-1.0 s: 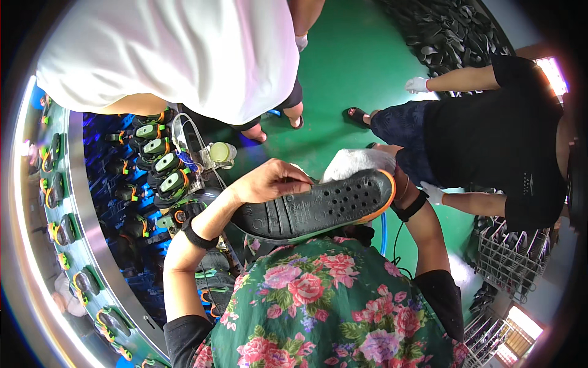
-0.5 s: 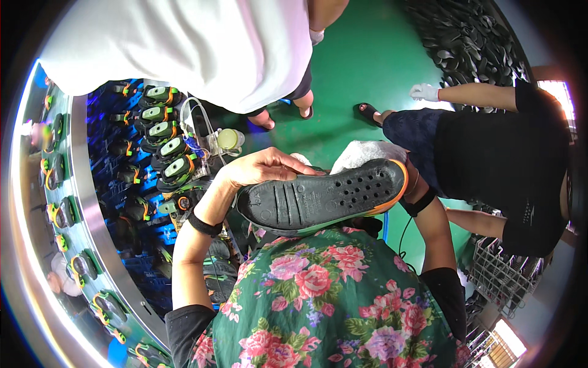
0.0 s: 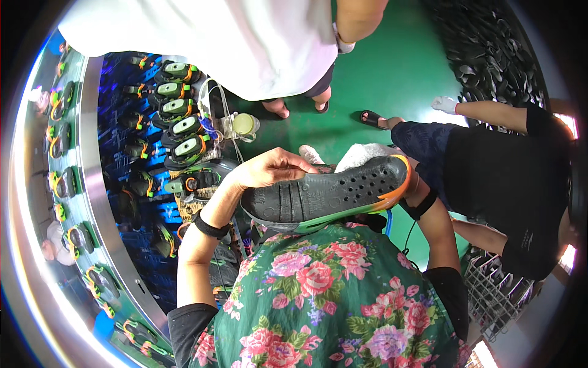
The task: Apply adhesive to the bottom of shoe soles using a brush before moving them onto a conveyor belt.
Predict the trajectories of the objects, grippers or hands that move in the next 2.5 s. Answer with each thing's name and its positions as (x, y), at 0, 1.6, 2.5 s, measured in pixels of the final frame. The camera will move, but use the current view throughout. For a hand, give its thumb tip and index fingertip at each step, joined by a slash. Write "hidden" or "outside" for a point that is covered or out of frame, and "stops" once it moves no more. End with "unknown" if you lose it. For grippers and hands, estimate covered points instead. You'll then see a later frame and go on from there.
black shoe sole with orange and green trim: (325, 194) (234, 261) (213, 258)
left hand: (306, 177)/(318, 174) (222, 286)/(222, 253) (198, 278)/(206, 246)
right hand: (354, 175)/(350, 176) (239, 227)/(249, 240) (223, 188)/(215, 196)

